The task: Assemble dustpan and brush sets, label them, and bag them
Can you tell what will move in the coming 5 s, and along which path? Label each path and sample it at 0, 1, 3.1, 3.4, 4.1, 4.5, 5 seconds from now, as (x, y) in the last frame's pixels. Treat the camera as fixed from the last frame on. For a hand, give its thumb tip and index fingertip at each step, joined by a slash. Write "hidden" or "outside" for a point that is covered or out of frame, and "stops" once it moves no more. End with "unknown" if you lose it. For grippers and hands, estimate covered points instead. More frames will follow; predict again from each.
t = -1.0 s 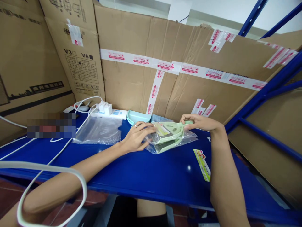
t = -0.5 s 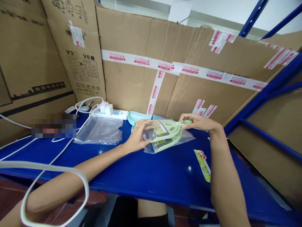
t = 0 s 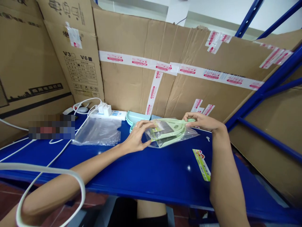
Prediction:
clear plastic bag: (170, 134) (148, 169) (148, 164) stops
yellow-green label card: (158, 127) (128, 111) (145, 125) (155, 138) (156, 135) (153, 138) (185, 145)
green hand brush: (171, 128) (153, 162) (152, 159) stops
green dustpan: (171, 134) (155, 171) stops
left hand: (151, 138)/(156, 124) (133, 113)/(134, 109) (147, 130)/(145, 128) (153, 140)/(153, 137) (147, 135)/(152, 128) (152, 140)/(155, 133) (156, 148)/(162, 132)
right hand: (185, 126)/(187, 124) (170, 160)/(172, 154) unknown

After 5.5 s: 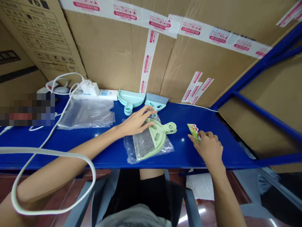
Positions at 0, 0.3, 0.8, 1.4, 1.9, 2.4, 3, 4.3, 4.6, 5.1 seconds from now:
clear plastic bag: (147, 141) (147, 142) (147, 141) (155, 113) (161, 109) (167, 99) (164, 101) (161, 57) (152, 79) (94, 106)
green hand brush: (152, 137) (152, 137) (151, 135) (155, 109) (160, 107) (162, 117) (163, 120) (162, 136) (159, 141) (159, 141)
green dustpan: (156, 146) (156, 145) (155, 144) (157, 115) (163, 111) (167, 121) (168, 123) (171, 139) (168, 129) (168, 129)
left hand: (153, 123)/(158, 114) (152, 122)/(155, 119) (149, 121)/(151, 114) (147, 112)/(147, 97) (151, 121)/(152, 103) (153, 123)/(153, 111) (155, 124)/(155, 111) (156, 130)/(156, 118) (129, 83)/(145, 90) (91, 97)/(91, 88)
right hand: (191, 133)/(197, 135) (174, 130)/(178, 133) (164, 134)/(167, 140) (169, 102)/(168, 103) (175, 91)/(175, 94) (186, 81)/(188, 82) (184, 85)/(187, 87) (190, 61)/(186, 59) (176, 70)/(172, 67) (117, 111)/(111, 111)

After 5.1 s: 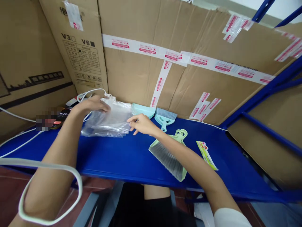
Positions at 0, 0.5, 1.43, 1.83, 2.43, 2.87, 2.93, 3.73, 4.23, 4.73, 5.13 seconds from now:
clear plastic bag: (112, 117) (110, 122) (112, 121) (113, 126) (107, 121) stops
green hand brush: (169, 156) (169, 156) (169, 156) (169, 156) (169, 151) (160, 147) (158, 151) (143, 150) stops
green dustpan: (179, 165) (179, 165) (179, 165) (179, 165) (179, 158) (172, 153) (170, 157) (155, 160) (155, 157) stops
left hand: (110, 109)/(111, 101) (118, 114)/(106, 110) (112, 120)/(110, 108) (112, 132)/(112, 123) (152, 126)/(154, 126) (157, 136)/(157, 134) (156, 136)/(156, 136) (148, 138)/(154, 135) (145, 136)/(155, 132) (139, 135)/(152, 129) (145, 136)/(151, 133)
right hand: (131, 124)/(126, 123) (110, 140)/(113, 128) (113, 125)/(117, 112) (120, 139)/(123, 127) (180, 137)/(182, 131) (167, 126)/(166, 124) (166, 127)/(165, 127) (177, 140)/(173, 138) (181, 143)/(176, 132) (181, 143)/(172, 133) (180, 142)/(172, 134)

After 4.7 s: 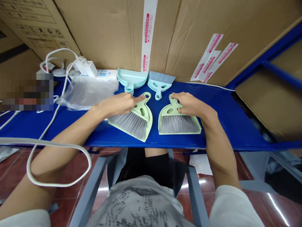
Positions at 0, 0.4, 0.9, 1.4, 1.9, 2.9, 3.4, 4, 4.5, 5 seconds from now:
green hand brush: (135, 117) (135, 118) (136, 120) (135, 124) (135, 124) (137, 124) (137, 123) (138, 123) (138, 123) (140, 120)
green dustpan: (143, 123) (144, 123) (145, 125) (146, 129) (146, 128) (147, 129) (147, 128) (148, 127) (147, 128) (143, 127)
green hand brush: (177, 119) (177, 119) (175, 120) (175, 121) (175, 120) (174, 117) (181, 115) (177, 117) (177, 116) (171, 119)
green dustpan: (185, 125) (184, 124) (180, 127) (179, 127) (179, 127) (178, 123) (184, 121) (187, 123) (187, 121) (190, 115)
left hand: (130, 104)/(145, 96) (137, 104)/(144, 101) (150, 107)/(148, 99) (150, 109)/(144, 102) (149, 109)/(143, 101) (135, 108)/(150, 109) (138, 108)/(149, 105) (137, 107)/(149, 105) (136, 106)/(151, 106) (140, 102)/(145, 102)
right hand: (180, 108)/(169, 99) (179, 107)/(169, 99) (165, 99)/(169, 101) (165, 100)/(169, 100) (166, 97)/(170, 100) (168, 106)/(164, 93) (174, 105)/(171, 97) (182, 108)/(168, 94) (182, 105)/(170, 93) (154, 108)/(148, 110)

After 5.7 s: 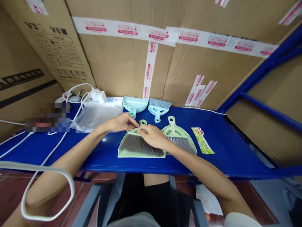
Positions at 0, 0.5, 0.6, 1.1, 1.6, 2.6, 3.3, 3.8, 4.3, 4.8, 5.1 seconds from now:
green hand brush: (141, 141) (162, 126) (168, 122) (171, 136) (171, 136) (170, 137) (157, 135) (176, 108) (172, 106) (150, 104) (152, 103)
green hand brush: (177, 138) (177, 138) (177, 138) (177, 138) (174, 138) (167, 139) (153, 138) (171, 111) (168, 111) (149, 108) (150, 106)
green dustpan: (186, 141) (186, 141) (186, 141) (186, 141) (186, 141) (171, 149) (154, 144) (153, 131) (156, 130) (174, 139) (174, 139)
left hand: (135, 130)/(141, 130) (135, 132)/(141, 132) (137, 132)/(143, 132) (135, 126)/(140, 127) (151, 139)/(163, 135) (159, 142)/(162, 143) (152, 155)/(161, 117) (150, 141)/(154, 111) (150, 123)/(143, 107) (146, 120)/(146, 108) (147, 120)/(151, 111)

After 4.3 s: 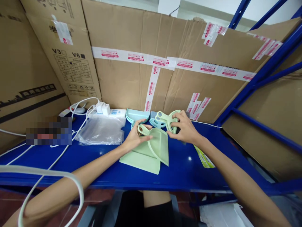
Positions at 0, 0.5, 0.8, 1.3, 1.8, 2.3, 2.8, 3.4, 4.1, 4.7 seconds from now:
green hand brush: (174, 121) (154, 118) (155, 117) (159, 120) (161, 119) (161, 119) (160, 119) (157, 119) (162, 120) (162, 120)
green hand brush: (170, 125) (153, 123) (154, 120) (159, 123) (160, 122) (160, 121) (160, 121) (156, 122) (162, 123) (162, 123)
green dustpan: (159, 144) (176, 153) (176, 153) (176, 153) (176, 153) (176, 153) (176, 153) (176, 153) (179, 155) (141, 153)
left hand: (153, 137)/(146, 121) (150, 133)/(150, 122) (151, 134)/(154, 125) (148, 141)/(159, 137) (147, 142)/(158, 140) (150, 138)/(156, 140) (147, 134)/(153, 137) (144, 132)/(150, 134) (136, 130)/(137, 124) (135, 131)/(140, 123)
right hand: (167, 131)/(172, 130) (156, 131)/(157, 130) (160, 126)/(159, 125) (169, 123)/(166, 122) (161, 123)/(165, 123) (156, 132)/(155, 120) (154, 129)/(158, 119) (155, 124)/(158, 117) (160, 132)/(161, 129) (148, 136)/(148, 129)

